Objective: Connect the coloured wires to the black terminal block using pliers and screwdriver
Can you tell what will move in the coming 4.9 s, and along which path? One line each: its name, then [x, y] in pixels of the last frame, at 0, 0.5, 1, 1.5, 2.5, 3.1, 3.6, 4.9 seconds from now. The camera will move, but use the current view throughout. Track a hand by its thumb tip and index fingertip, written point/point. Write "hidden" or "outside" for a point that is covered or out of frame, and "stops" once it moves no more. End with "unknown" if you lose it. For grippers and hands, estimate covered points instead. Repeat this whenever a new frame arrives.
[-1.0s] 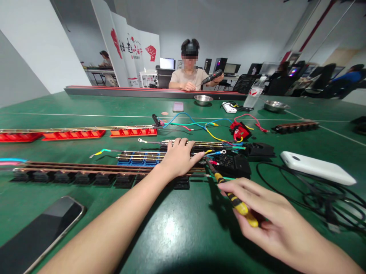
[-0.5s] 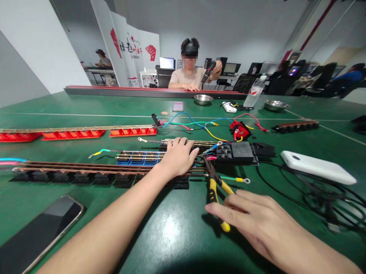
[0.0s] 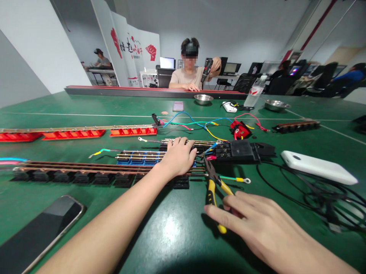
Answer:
yellow-handled pliers: [217, 190] [225, 190] [231, 176] [272, 161] [250, 158] [251, 162] [250, 166] [245, 163]
black terminal block with red wire: [238, 151] [232, 165] stops
black plastic connector housing: [264, 151] [264, 151] [264, 151] [264, 151] [264, 151] [265, 142] [264, 143] [259, 123]
right hand: [236, 212]/[209, 211] [238, 213]/[218, 196] [234, 187]/[240, 171] [283, 170]/[284, 146] [246, 171]/[250, 151] [254, 172]/[242, 152] [251, 176]/[238, 157] [265, 178]/[234, 172]

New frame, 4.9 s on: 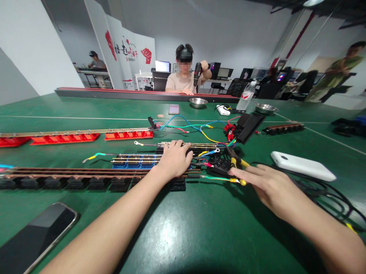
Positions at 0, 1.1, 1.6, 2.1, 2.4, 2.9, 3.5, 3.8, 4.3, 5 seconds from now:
yellow-handled pliers: [238, 164] [244, 160] [247, 155] [250, 156] [246, 158] [262, 152] [252, 150] [254, 149] [246, 157] [243, 156]
black plastic connector housing: [249, 126] [255, 133] [255, 143] [256, 147] stops
right hand: [257, 178]/[228, 172] [244, 171]/[243, 158] [244, 164]/[259, 150] [248, 163]/[264, 150] [245, 171]/[251, 151] [262, 160]/[274, 142] [254, 160]/[258, 142] [260, 156]/[265, 138] [252, 166]/[239, 156] [258, 171]/[235, 167]

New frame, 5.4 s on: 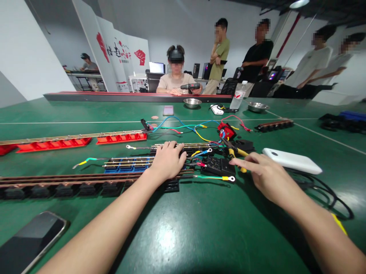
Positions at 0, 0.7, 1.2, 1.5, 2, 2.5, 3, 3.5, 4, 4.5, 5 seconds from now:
yellow-handled pliers: [235, 154] [236, 153] [234, 155] [236, 154] [237, 153] [237, 152] [239, 152] [241, 152] [240, 151] [241, 149] [235, 141]
right hand: [252, 168]/[228, 163] [240, 165]/[233, 150] [237, 168]/[229, 153] [238, 168]/[229, 150] [241, 152]/[238, 149] [254, 142]/[244, 146] [265, 142]/[252, 146] [249, 144]/[251, 144] [241, 160]/[245, 146] [243, 159]/[248, 144] [239, 146]/[241, 132]

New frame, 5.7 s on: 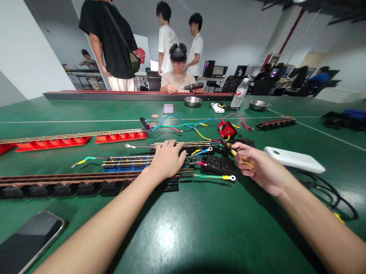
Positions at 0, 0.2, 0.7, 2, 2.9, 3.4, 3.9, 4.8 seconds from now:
yellow-handled pliers: [236, 152] [232, 150] [229, 151] [238, 146] [240, 146] [264, 162] [246, 207] [231, 195]
right hand: [236, 153]/[233, 147] [235, 154]/[230, 151] [228, 167]/[222, 168] [253, 134]/[243, 138] [248, 134]/[240, 137] [283, 163]/[263, 151] [269, 219]/[248, 198] [249, 203]/[223, 189]

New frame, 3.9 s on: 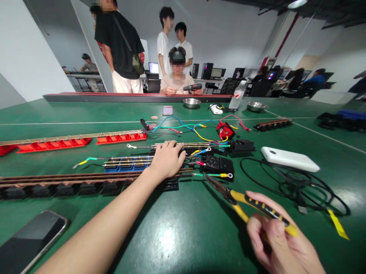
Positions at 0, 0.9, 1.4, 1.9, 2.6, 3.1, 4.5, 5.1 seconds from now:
yellow-handled pliers: [243, 203] [229, 191] [221, 203] [222, 204] [230, 214] [238, 211] [200, 177] [203, 178]
green wire with ring terminal: [213, 175] [213, 169] [208, 168] [209, 167] [212, 177] stops
right hand: [264, 213]/[245, 195] [245, 198]/[221, 187] [224, 228]/[213, 221] [224, 220]/[227, 205] [237, 202]/[223, 212] [245, 213]/[236, 219] [200, 194]/[207, 192] [196, 187]/[205, 192]

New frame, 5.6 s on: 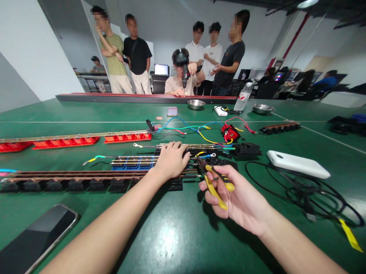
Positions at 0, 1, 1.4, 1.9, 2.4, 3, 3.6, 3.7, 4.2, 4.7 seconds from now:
yellow-handled pliers: [212, 178] [254, 162] [247, 164] [238, 164] [237, 161] [237, 163] [247, 164] [249, 163] [251, 158] [250, 160]
black plastic connector housing: [248, 150] [248, 150] [248, 150] [252, 139] [242, 128] [248, 133] [251, 141] [252, 142] [247, 148] [247, 148]
right hand: [210, 166]/[212, 178] [263, 152]/[256, 163] [247, 159]/[248, 167] [232, 170]/[244, 173] [233, 167]/[236, 169] [234, 172]/[242, 173] [244, 156]/[255, 166] [247, 155]/[255, 165] [254, 149]/[254, 160] [254, 151]/[251, 160]

